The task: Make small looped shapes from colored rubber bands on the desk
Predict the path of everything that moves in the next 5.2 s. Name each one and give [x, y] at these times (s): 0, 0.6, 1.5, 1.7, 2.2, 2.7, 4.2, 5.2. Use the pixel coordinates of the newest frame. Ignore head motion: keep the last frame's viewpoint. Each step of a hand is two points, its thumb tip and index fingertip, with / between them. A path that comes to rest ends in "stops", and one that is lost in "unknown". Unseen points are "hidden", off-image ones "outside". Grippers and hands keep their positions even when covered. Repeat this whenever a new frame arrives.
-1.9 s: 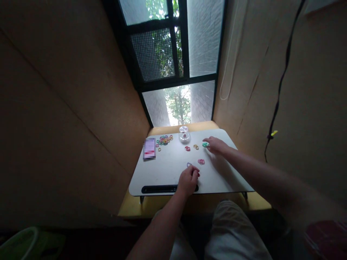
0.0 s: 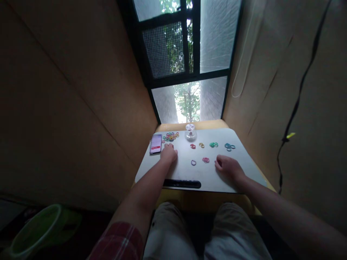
left hand: [176, 150]/[173, 147] [187, 172]/[190, 173] [197, 168]/[197, 168] [197, 169]/[197, 169] [200, 175]/[200, 170] [197, 171]/[196, 171] [199, 172]/[199, 174] [199, 173]/[199, 174]
right hand: [217, 162]/[219, 165] [216, 162]/[217, 164] [197, 167]/[199, 173] [199, 169]/[200, 173] [200, 171]/[201, 174] [199, 171]/[202, 175] [201, 173]/[198, 170] [202, 172]/[203, 175]

